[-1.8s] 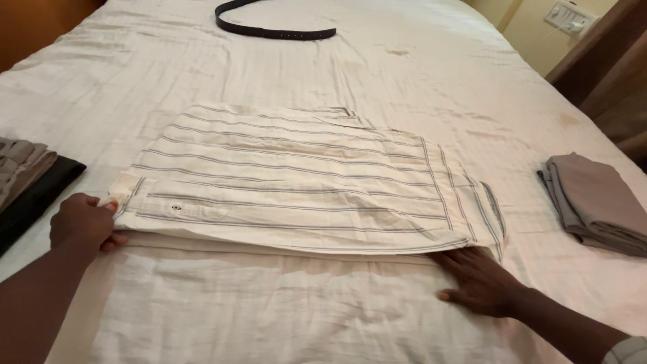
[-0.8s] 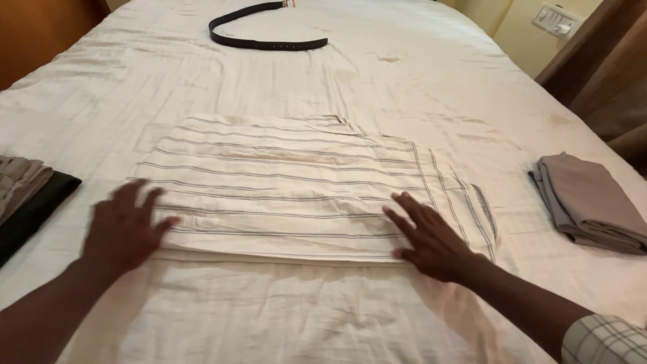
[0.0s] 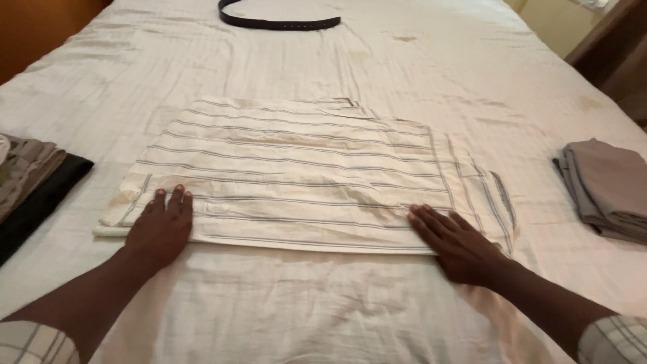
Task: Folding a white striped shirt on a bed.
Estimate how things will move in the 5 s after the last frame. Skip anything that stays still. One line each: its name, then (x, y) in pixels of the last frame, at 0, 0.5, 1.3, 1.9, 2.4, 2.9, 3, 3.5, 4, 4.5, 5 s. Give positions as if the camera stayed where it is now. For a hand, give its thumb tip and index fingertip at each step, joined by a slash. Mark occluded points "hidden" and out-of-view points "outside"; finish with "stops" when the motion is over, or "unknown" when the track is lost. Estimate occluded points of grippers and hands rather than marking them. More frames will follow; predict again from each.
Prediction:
white striped shirt: (308, 180) (313, 178) (316, 207) (313, 212) (306, 211) (306, 211) (306, 211) (306, 211) (306, 211) (314, 196) (316, 203)
left hand: (183, 223)/(190, 192) (168, 229)/(171, 201) (145, 278)/(151, 266) (177, 253)/(163, 236) (236, 227)/(216, 190) (220, 238)/(202, 204) (218, 233)/(200, 200) (215, 191)/(196, 176) (241, 170)/(235, 149) (273, 134)/(264, 116) (237, 140)/(226, 130)
right hand: (439, 251)/(406, 216) (454, 240)/(437, 210) (482, 293)/(449, 262) (444, 269)/(442, 251) (418, 222)/(421, 190) (442, 225)/(444, 192) (444, 224)/(448, 192) (439, 215)/(453, 190) (425, 164)/(431, 134) (419, 141)/(432, 136) (433, 138)/(442, 146)

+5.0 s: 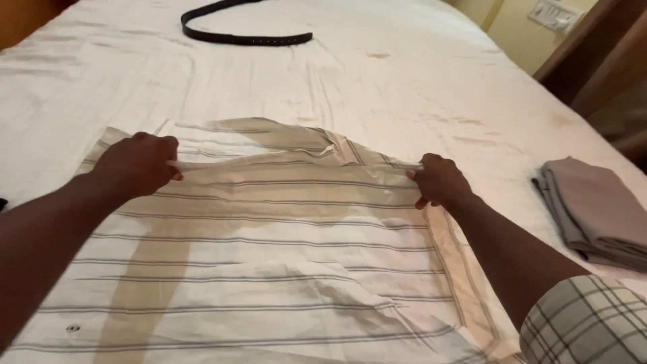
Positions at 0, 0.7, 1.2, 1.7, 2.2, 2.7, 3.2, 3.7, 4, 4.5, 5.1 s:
white striped shirt: (283, 243) (281, 286) (283, 287) (283, 286) (281, 286) (285, 282) (284, 283) (284, 283) (286, 288) (288, 284) (285, 280)
left hand: (180, 177)/(166, 165) (130, 271)/(114, 264) (122, 292)/(123, 271) (101, 286)/(125, 246) (101, 292)/(122, 257) (104, 291)/(123, 254) (75, 298)/(89, 247) (75, 292)/(76, 246) (102, 302)/(93, 272) (295, 292)/(296, 246) (289, 316)/(304, 298)
right hand: (411, 168)/(421, 176) (433, 240)/(443, 228) (439, 272)/(444, 260) (453, 262)/(458, 244) (464, 247)/(468, 225) (465, 233)/(463, 221) (449, 250)/(460, 220) (422, 277)/(398, 228) (398, 265)/(398, 218) (392, 249)/(401, 240) (392, 238)/(398, 250)

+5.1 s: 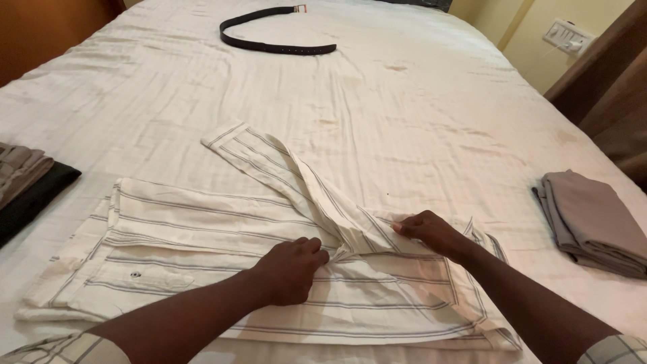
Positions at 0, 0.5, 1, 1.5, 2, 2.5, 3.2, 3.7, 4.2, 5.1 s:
white striped shirt: (298, 261) (299, 264) (298, 267) (294, 268) (292, 271) (288, 272) stops
left hand: (304, 279)/(318, 266) (320, 241)/(326, 208) (327, 241)/(322, 254) (291, 234)/(273, 235) (270, 199)/(246, 185) (215, 223)/(199, 215) (155, 213)/(149, 215) (132, 223)/(127, 215) (87, 207)/(91, 193) (82, 221)/(85, 220)
right hand: (394, 226)/(399, 239) (387, 253)/(404, 248) (397, 230)/(400, 243) (397, 256)/(414, 254) (403, 262)/(416, 256) (402, 259)/(417, 253) (405, 262)/(417, 254) (427, 263)/(436, 253) (445, 251)/(450, 235) (458, 226)/(468, 236)

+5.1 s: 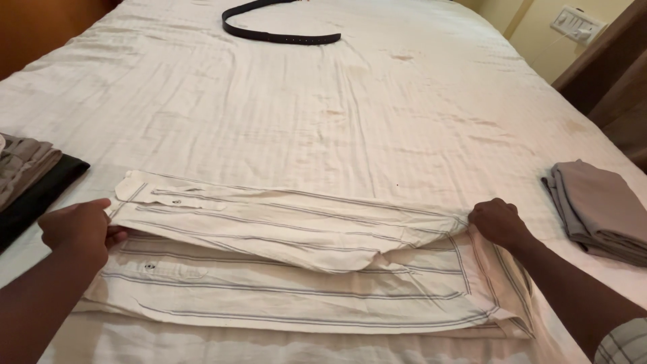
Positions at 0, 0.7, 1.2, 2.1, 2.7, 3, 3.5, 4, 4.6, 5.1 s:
left hand: (102, 205)/(104, 205) (112, 222)/(117, 211) (107, 212)/(118, 201) (155, 225)/(135, 198) (170, 224)/(169, 191) (249, 242)/(238, 209) (274, 257)/(291, 227) (261, 252)/(282, 215) (183, 233)/(193, 199) (160, 237)/(195, 209)
right hand: (469, 212)/(479, 221) (457, 218)/(466, 222) (453, 220)/(462, 223) (440, 233)/(453, 217) (445, 231)/(456, 216) (451, 241)/(445, 207) (464, 238)/(446, 207) (457, 233)/(448, 202) (456, 231)/(449, 207) (453, 235)/(449, 209)

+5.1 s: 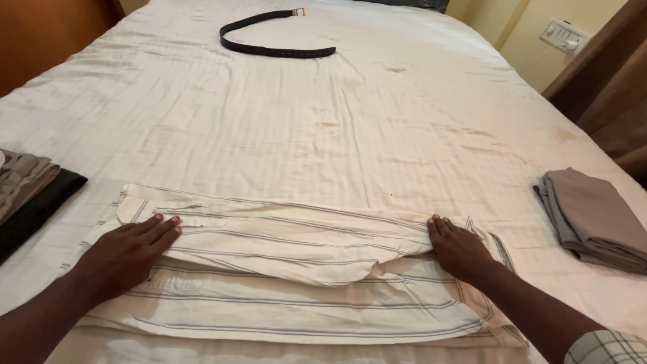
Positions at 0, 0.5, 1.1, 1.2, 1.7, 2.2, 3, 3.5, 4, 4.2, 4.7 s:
left hand: (146, 253)/(181, 224) (143, 258)/(169, 226) (136, 263)/(165, 228) (140, 264)/(167, 229) (134, 264)/(158, 227) (140, 240)/(136, 230) (143, 242)/(95, 257) (139, 247)/(119, 247) (136, 244)/(117, 243) stops
right hand: (439, 246)/(434, 220) (442, 241)/(433, 218) (442, 240)/(434, 217) (442, 239)/(435, 215) (445, 239)/(438, 216) (448, 240)/(437, 220) (401, 247)/(400, 218) (423, 248)/(441, 212) (445, 241)/(476, 216) (447, 240)/(472, 239) (454, 232)/(458, 227)

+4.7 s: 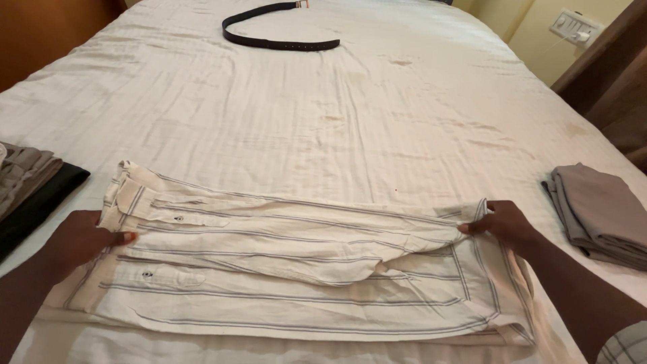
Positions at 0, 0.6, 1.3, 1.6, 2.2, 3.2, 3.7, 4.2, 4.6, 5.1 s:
white striped shirt: (301, 263) (300, 239) (304, 238) (302, 238) (316, 238) (360, 238) (364, 243) stops
left hand: (136, 236)/(119, 238) (134, 215)/(119, 219) (139, 226)/(122, 222) (133, 219)/(128, 211) (167, 173)/(157, 171) (332, 178)/(322, 192) (300, 229)/(282, 188) (308, 266)/(295, 218) (309, 266)/(295, 217) (317, 271)/(302, 224)
right hand: (462, 228)/(466, 224) (463, 190)/(495, 176) (445, 213)/(447, 186) (408, 205)/(410, 178) (361, 191)/(355, 185) (383, 167)/(342, 184) (361, 241)/(350, 205) (363, 251)/(359, 218) (360, 244)/(354, 217) (357, 252)/(353, 222)

